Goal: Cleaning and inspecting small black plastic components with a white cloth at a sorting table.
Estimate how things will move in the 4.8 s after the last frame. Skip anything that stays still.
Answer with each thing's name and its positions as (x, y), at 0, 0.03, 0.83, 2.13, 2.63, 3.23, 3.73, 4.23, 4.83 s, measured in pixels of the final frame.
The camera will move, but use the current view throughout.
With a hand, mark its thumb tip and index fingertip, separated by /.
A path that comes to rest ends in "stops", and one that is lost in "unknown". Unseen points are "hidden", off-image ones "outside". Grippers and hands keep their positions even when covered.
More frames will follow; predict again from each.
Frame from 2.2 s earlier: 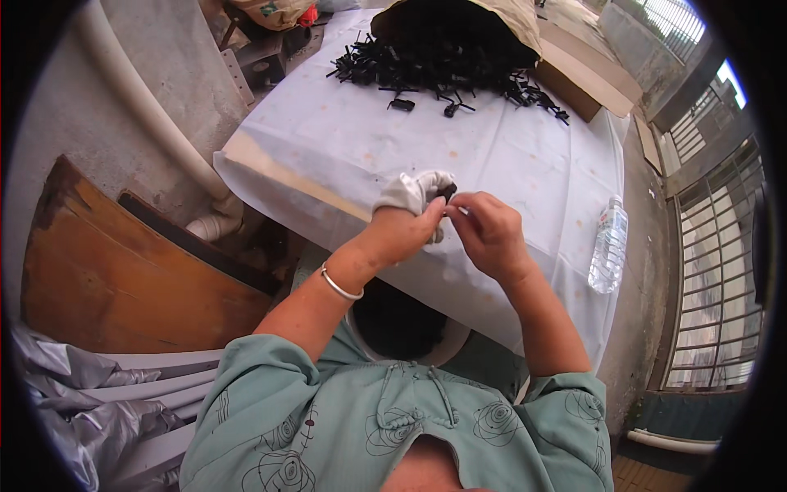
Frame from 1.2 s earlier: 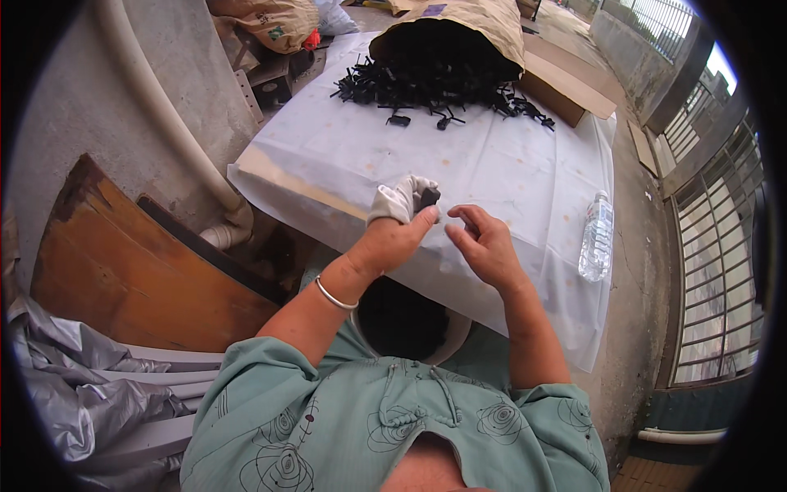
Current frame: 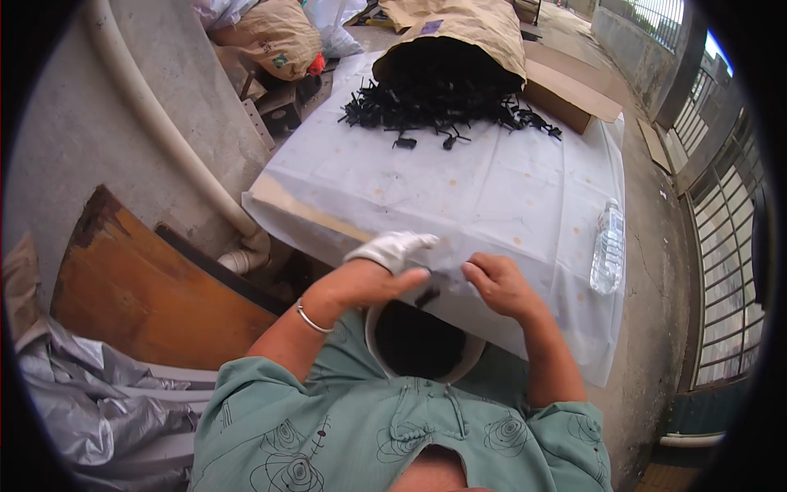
pile of black plastic components: (422, 107) (422, 107) (427, 113) (479, 186) stops
small black plastic component: (449, 143) (449, 143) (449, 143) (449, 143) (521, 248) (464, 258) (460, 268) (455, 263) (457, 272)
left hand: (422, 264)/(432, 235) (411, 248)/(417, 220) (399, 85)/(392, 98) (416, 145)/(433, 138) (431, 202)/(445, 198) (476, 279)/(478, 258) (470, 286)/(472, 267) (463, 278)/(466, 254) (470, 289)/(481, 271)
right hand: (462, 263)/(467, 274) (470, 256)/(476, 266) (454, 78)/(456, 78) (542, 253)/(539, 245) (536, 266)/(541, 250) (484, 290)/(494, 276) (476, 277)/(476, 291) (472, 269)/(468, 281) (473, 287)/(479, 283)

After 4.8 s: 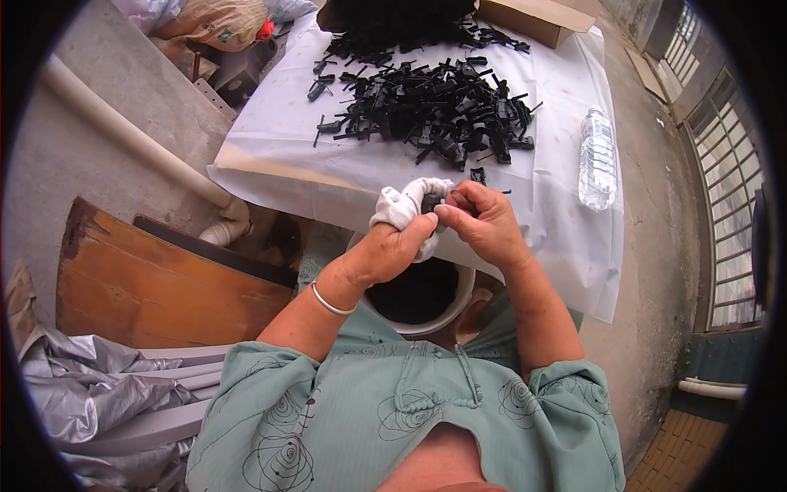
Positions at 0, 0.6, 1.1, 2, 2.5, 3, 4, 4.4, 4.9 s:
small black plastic component: (478, 177) (478, 177) (472, 180) (438, 201) (416, 183) (428, 197) hidden hidden hidden
small black plastic component: hidden hidden hidden hidden hidden hidden (451, 151) (445, 162) (384, 176)
small black plastic component: hidden hidden hidden hidden hidden hidden (464, 151) (457, 155) (480, 169)
left hand: (432, 216)/(445, 195) (431, 221)/(437, 200) (442, 213)/(447, 182) (441, 207)/(441, 182) (426, 192)/(424, 169) (434, 210)/(445, 191) (413, 206)/(421, 184) (449, 174)/(442, 157) (388, 180)/(388, 164)
right hand: (437, 213)/(445, 209) (434, 207)/(435, 223) (494, 205)/(497, 201) (444, 199)/(443, 216) (447, 203)/(447, 209) (442, 203)/(449, 205) (466, 158)/(475, 150) (458, 181)/(463, 168) (480, 183)/(492, 173)

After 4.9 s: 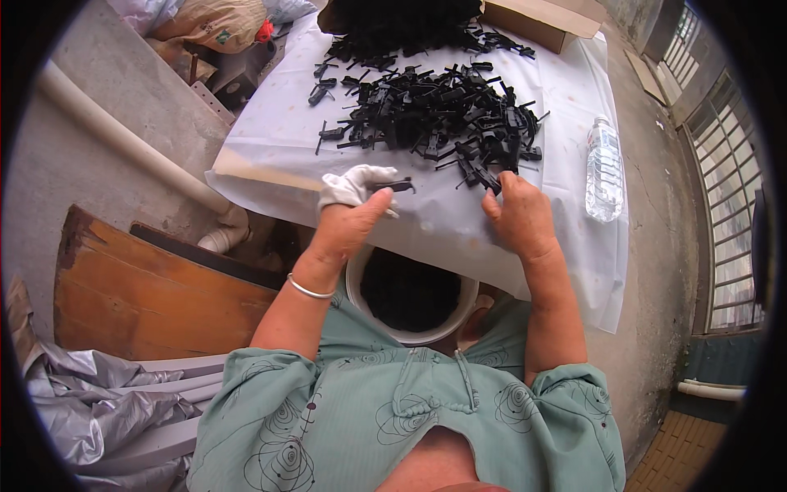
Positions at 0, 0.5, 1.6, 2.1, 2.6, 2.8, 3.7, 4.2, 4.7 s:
small black plastic component: (391, 186) (427, 205) (428, 210) (420, 210) (413, 200) (428, 216) hidden hidden hidden
small black plastic component: (488, 180) (483, 183) (483, 183) (483, 183) (483, 183) (483, 183) (483, 183) (481, 189) (447, 213)
left hand: (395, 191)/(395, 174) (421, 203)/(417, 188) (431, 219)/(436, 197) (424, 218)/(422, 194) (416, 205)/(423, 178) (428, 225)/(441, 199) (424, 239)/(437, 212) (415, 206)/(425, 196) (440, 223)/(448, 194)
right hand: (487, 193)/(499, 183) (427, 233)/(430, 225) (437, 212)/(436, 228) (433, 209)/(426, 218) (447, 225)/(449, 216) (440, 223)/(447, 215) (473, 203)/(483, 205) (485, 199)/(487, 180) (457, 217)/(467, 209)

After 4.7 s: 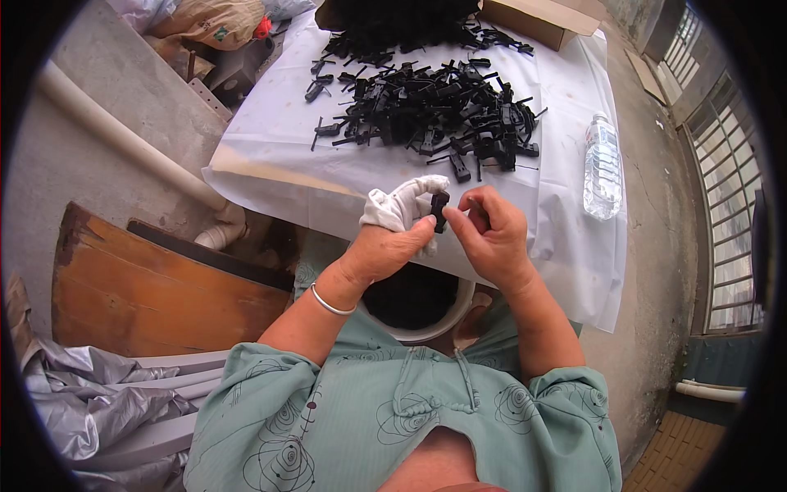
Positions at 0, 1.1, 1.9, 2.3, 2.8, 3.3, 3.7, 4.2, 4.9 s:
small black plastic component: (439, 209) (432, 206) (432, 211) (406, 192) (430, 209) (421, 217) hidden hidden hidden
small black plastic component: (460, 167) (460, 167) (460, 167) (460, 167) (460, 167) (460, 167) (456, 180) (438, 206) (431, 206)
left hand: (432, 220)/(441, 190) (433, 224)/(437, 199) (434, 221)/(435, 197) (418, 203)/(416, 176) (430, 224)/(445, 199) (422, 229)/(427, 208) (400, 198)/(413, 197) (432, 207)/(437, 194) (431, 212)/(431, 190)
right hand: (450, 213)/(461, 205) (445, 209)/(454, 217) (437, 211)/(439, 229) (438, 223)/(440, 224) (438, 215)/(449, 220) (430, 217)/(436, 230) (464, 198)/(468, 182) (437, 217)/(448, 203) (436, 207)/(435, 222)

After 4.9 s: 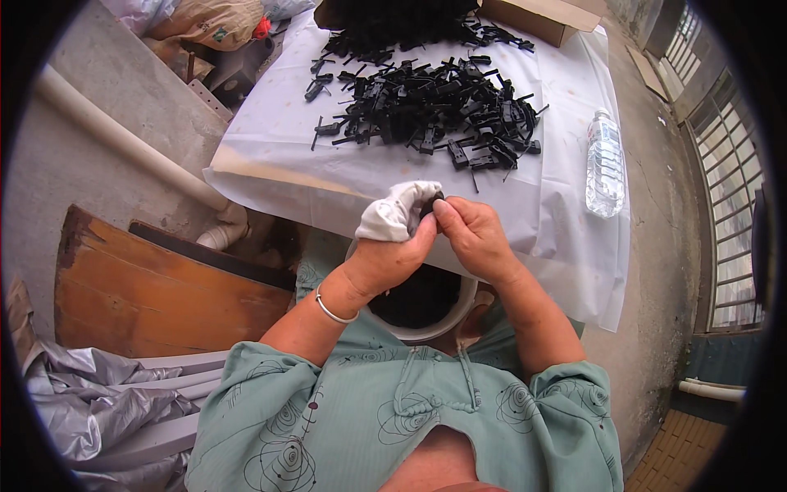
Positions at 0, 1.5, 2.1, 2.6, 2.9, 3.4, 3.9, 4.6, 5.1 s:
small black plastic component: (483, 161) (457, 162) (444, 203) (430, 203) (420, 195) (436, 204) hidden hidden hidden
small black plastic component: (457, 155) (457, 155) (457, 155) (457, 155) (457, 155) (457, 155) (451, 156) (450, 219) (441, 212)
left hand: (432, 211)/(432, 189) (415, 193)/(427, 188) (442, 218)/(445, 197) (432, 210)/(433, 182) (425, 202)/(431, 179) (434, 215)/(443, 190) (409, 209)/(414, 188) (439, 205)/(448, 196) (440, 217)/(445, 197)
right hand: (437, 206)/(437, 221) (469, 202)/(475, 198) (451, 199)/(459, 210) (442, 205)/(441, 217) (449, 216)/(451, 208) (438, 210)/(446, 221) (448, 171)/(465, 164) (463, 218)/(448, 191) (446, 198)/(458, 202)

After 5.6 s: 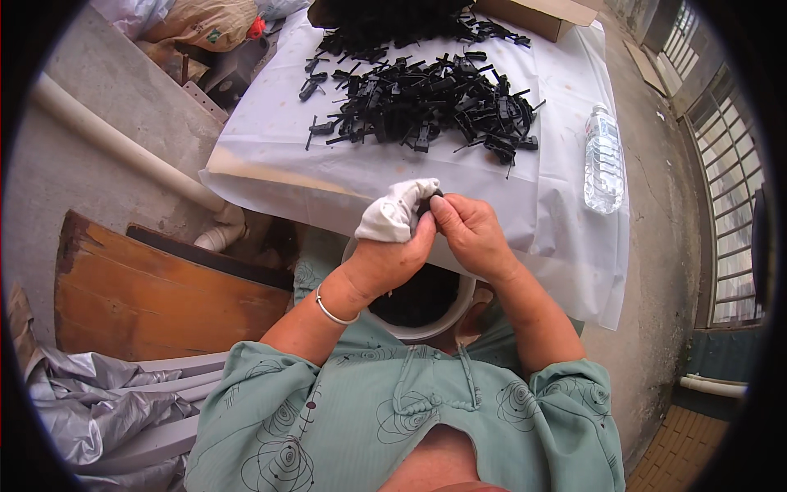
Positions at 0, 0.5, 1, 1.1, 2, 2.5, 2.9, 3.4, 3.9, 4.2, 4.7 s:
small black plastic component: hidden hidden hidden hidden (482, 162) (478, 159) (437, 187) (443, 196) (433, 200) (414, 191) (435, 205)
left hand: (428, 210)/(429, 183) (422, 214)/(440, 190) (434, 216)/(437, 195) (432, 220)/(436, 199) (435, 194)/(435, 181) (445, 195)/(446, 172) (440, 192)/(436, 177) (446, 211)/(450, 187) (427, 209)/(433, 188) (424, 200)/(420, 178) (435, 217)/(450, 194)
right hand: (436, 201)/(434, 221) (442, 211)/(445, 203) (434, 209)/(439, 223) (432, 210)/(434, 226) (500, 163)/(501, 152) (496, 177)/(493, 167) (458, 214)/(451, 204) (453, 191)/(457, 204) (432, 198)/(428, 219) (444, 198)/(443, 207) (443, 207)/(451, 205)

